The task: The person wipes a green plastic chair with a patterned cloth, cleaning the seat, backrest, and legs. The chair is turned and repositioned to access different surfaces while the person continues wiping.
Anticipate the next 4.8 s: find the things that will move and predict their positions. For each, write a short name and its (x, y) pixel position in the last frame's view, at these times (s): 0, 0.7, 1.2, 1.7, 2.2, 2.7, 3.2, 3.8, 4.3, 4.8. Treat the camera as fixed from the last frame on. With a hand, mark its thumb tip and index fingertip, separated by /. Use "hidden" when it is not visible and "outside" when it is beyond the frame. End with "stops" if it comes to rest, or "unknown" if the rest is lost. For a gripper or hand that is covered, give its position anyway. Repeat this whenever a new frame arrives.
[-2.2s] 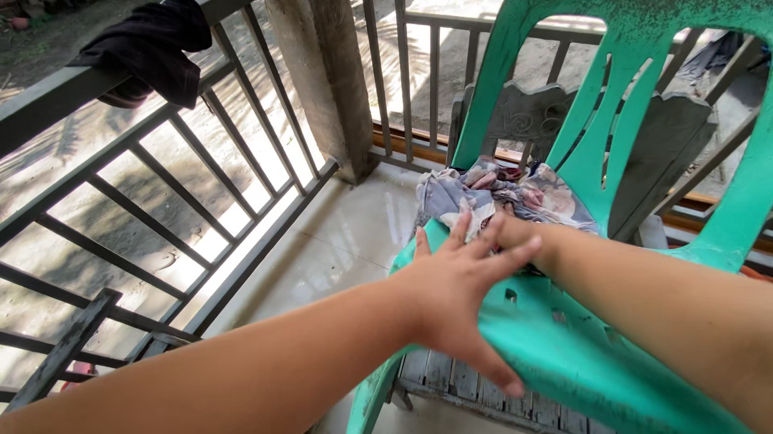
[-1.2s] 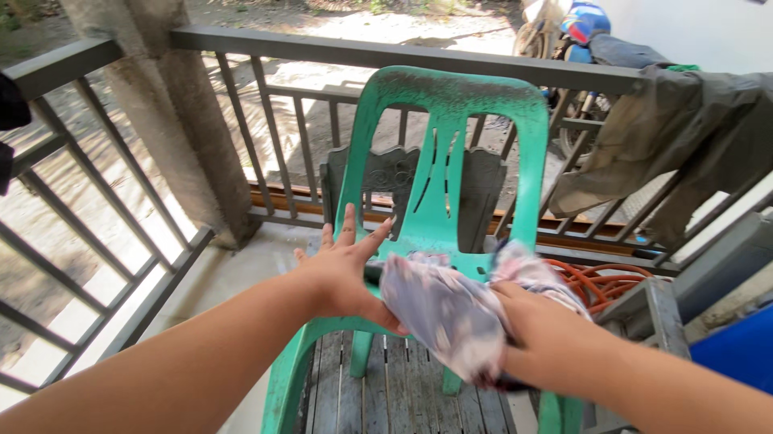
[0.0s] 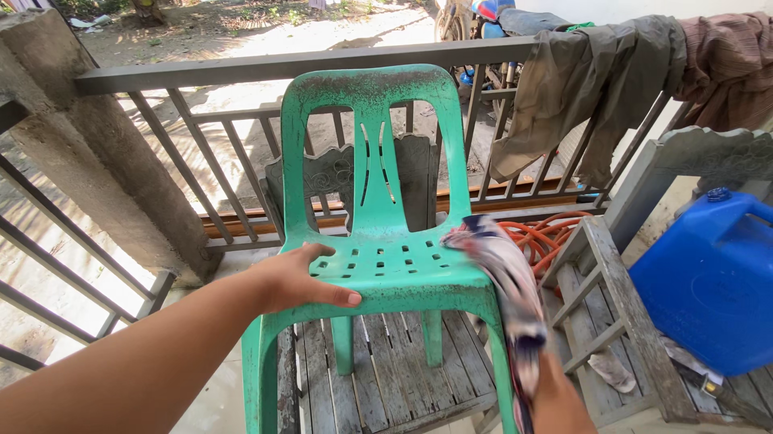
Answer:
green plastic chair: (380, 241) (380, 244) (375, 245) (371, 244) (375, 214) (357, 218) (378, 219) (362, 211) stops
floral patterned cloth: (507, 289) (526, 389) (507, 280) (481, 245) (439, 226) (427, 227) (442, 195) (357, 78) (281, 82) (279, 172)
left hand: (352, 309)/(327, 256) (358, 303)/(331, 275) (358, 311)/(330, 280) (363, 314)/(336, 286) (364, 375)/(362, 315) (350, 355)/(359, 337) (345, 316)/(328, 296) (343, 326)/(329, 304) (341, 329)/(334, 309) (344, 328)/(342, 310)
right hand: (531, 382)/(543, 348) outside/(543, 388) (526, 358)/(536, 325) (479, 257)/(483, 252) (411, 265)/(426, 251) (408, 280)/(418, 259) (450, 232)/(440, 204) (316, 97)/(295, 62) (253, 109)/(234, 76) (279, 185)/(262, 170)

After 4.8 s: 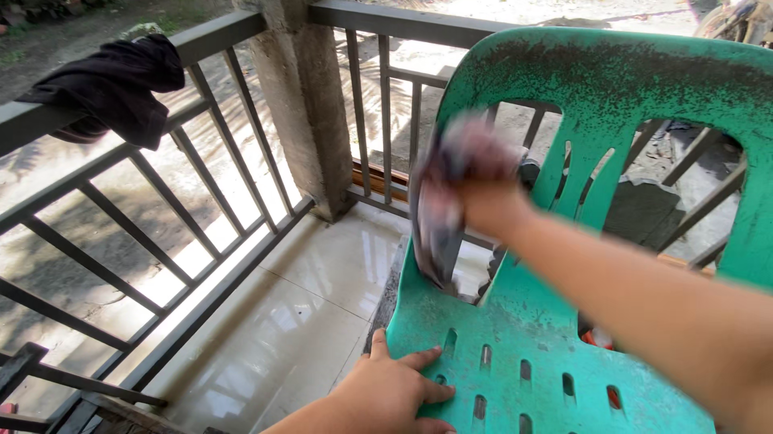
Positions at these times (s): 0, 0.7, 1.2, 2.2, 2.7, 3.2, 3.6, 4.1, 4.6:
green plastic chair: (537, 301) (565, 297) (570, 307) (554, 312) (555, 311) (551, 311) (554, 307) (535, 304) (536, 311)
floral patterned cloth: (453, 181) (540, 284) (539, 303) (512, 393) (551, 419) (712, 357) (757, 141) (498, 101) (715, 114)
left hand: outside/(449, 400) outside/(451, 384) outside/(455, 383) outside/(458, 355) (467, 433)/(458, 364) outside/(457, 367) outside/(457, 374) (437, 421)/(434, 363) (437, 412)/(432, 357)
right hand: (445, 197)/(433, 170) (568, 284)/(557, 255) (546, 310)/(546, 276) outside/(545, 415) outside (749, 318)/(739, 308) outside outside outside

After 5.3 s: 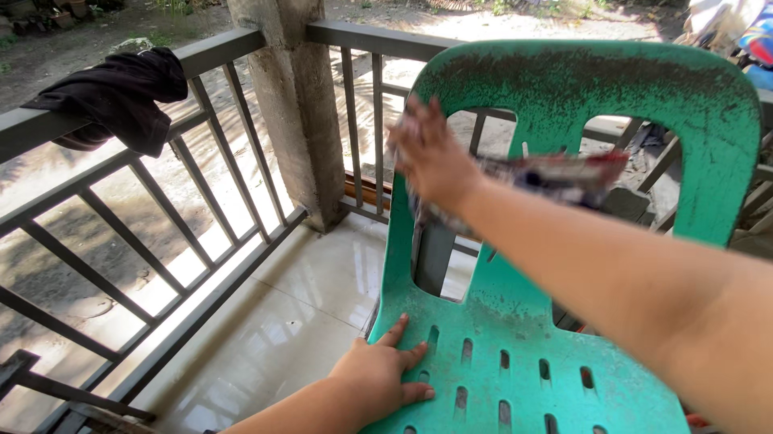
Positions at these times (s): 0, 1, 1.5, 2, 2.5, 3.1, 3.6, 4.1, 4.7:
green plastic chair: (513, 295) (516, 301) (544, 289) (542, 293) (545, 292) (532, 297) (523, 319) (540, 321) (550, 328)
floral patterned cloth: (531, 181) (590, 130) (514, 300) (571, 353) (569, 375) (535, 317) (508, 347) outside outside
left hand: (430, 401)/(426, 349) (431, 392)/(428, 343) (450, 379)/(446, 329) (442, 369)/(435, 321) (411, 401)/(418, 384) (420, 367)/(398, 386) (447, 331)/(430, 302) (449, 322)/(427, 336) (438, 329)/(425, 335)
right hand: (398, 160)/(391, 126) (529, 93)/(563, 25) (508, 334)/(505, 297) (557, 403)/(575, 350) (584, 429)/(569, 391) (512, 351)/(506, 304) (471, 363)/(470, 323) outside/(574, 433) outside

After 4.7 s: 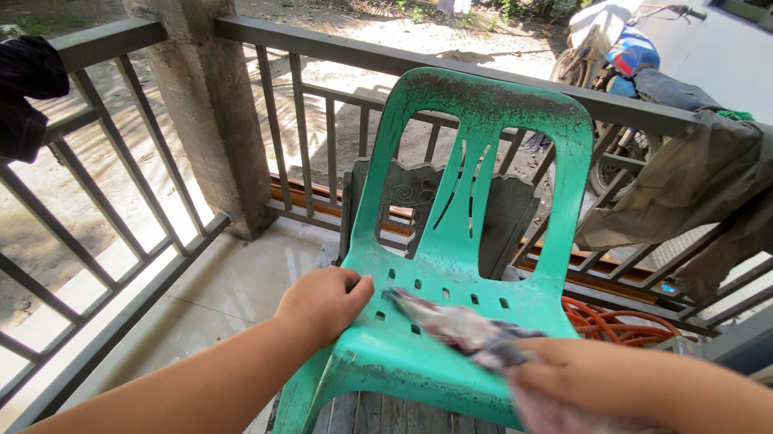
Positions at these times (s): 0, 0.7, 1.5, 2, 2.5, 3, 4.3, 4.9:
floral patterned cloth: (501, 350) (543, 363) (465, 361) (470, 376) (488, 382) (546, 416) outside outside
left hand: (368, 281)/(359, 293) (358, 288)/(353, 295) (357, 289)/(350, 291) (360, 283)/(352, 284) (360, 275)/(351, 278) (359, 275)/(351, 279) (361, 271)/(355, 281) (361, 271)/(358, 281)
right hand: (535, 377)/(519, 378) (504, 356)/(498, 346) (452, 356)/(457, 355) (427, 341)/(428, 334) (436, 329)/(446, 334) (565, 344)/(570, 351) outside/(591, 430) (613, 378)/(608, 373)

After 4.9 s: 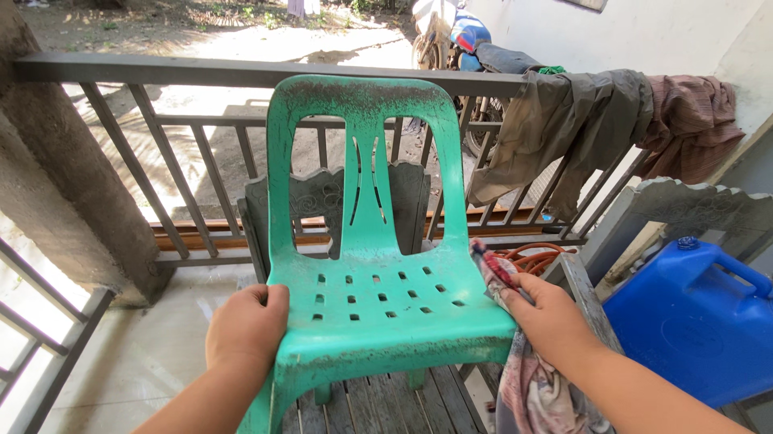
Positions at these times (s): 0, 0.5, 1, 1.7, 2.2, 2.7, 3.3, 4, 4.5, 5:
green plastic chair: (372, 259) (364, 248) (365, 236) (365, 236) (364, 236) (368, 234) (356, 228) (360, 241) (353, 248) (333, 245)
floral patterned cloth: (531, 368) (480, 337) (452, 309) (449, 302) (446, 300) (451, 278) (376, 279) (381, 295) (390, 305) (333, 266)
left hand: (277, 289)/(278, 300) (276, 295)/(278, 303) (282, 296)/(285, 305) (282, 298)/(286, 305) (283, 298)/(286, 306) (285, 293)/(286, 303) (285, 305)/(282, 325) (285, 287)/(284, 304) (279, 286)/(283, 306) (295, 288)/(259, 277)
right hand: (514, 307)/(511, 304) (429, 318)/(425, 312) (412, 311)/(411, 304) (418, 310)/(414, 300) (387, 293)/(395, 290) (378, 253)/(368, 240) (325, 311)/(317, 288) (384, 331)/(367, 324) (402, 328)/(378, 329) (293, 299)/(275, 284)

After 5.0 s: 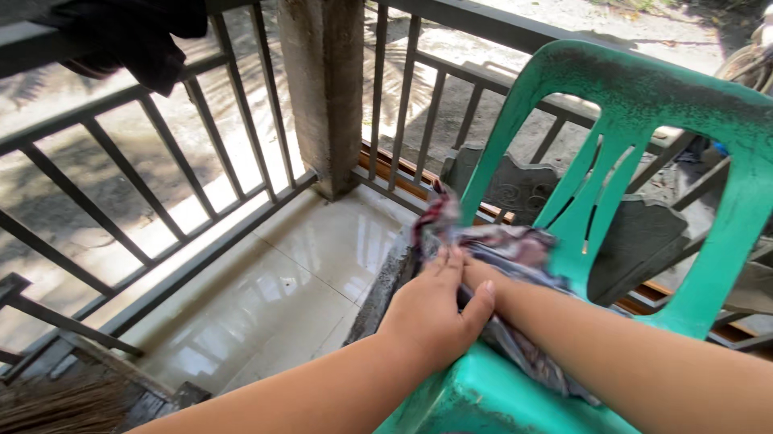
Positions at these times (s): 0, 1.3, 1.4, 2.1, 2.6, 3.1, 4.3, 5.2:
green plastic chair: (556, 271) (579, 287) (582, 279) (594, 286) (605, 278) (591, 258) (606, 253) (605, 247)
floral patterned cloth: (507, 271) (567, 349) (611, 368) (688, 418) (746, 292) (743, 168) (512, 179) (568, 216)
left hand: (487, 291)/(452, 252) (479, 285)/(442, 253) (476, 283)/(442, 255) (456, 289)/(450, 271) (452, 293)/(453, 276) (449, 307)/(456, 288) (443, 312)/(457, 299) (450, 301)/(456, 288)
right hand: (451, 277)/(442, 253) (582, 400)/(556, 375) (639, 417)/(611, 389) outside/(681, 417) (752, 276)/(759, 258) (737, 71)/(748, 61) (481, 200)/(492, 170) (583, 223)/(598, 211)

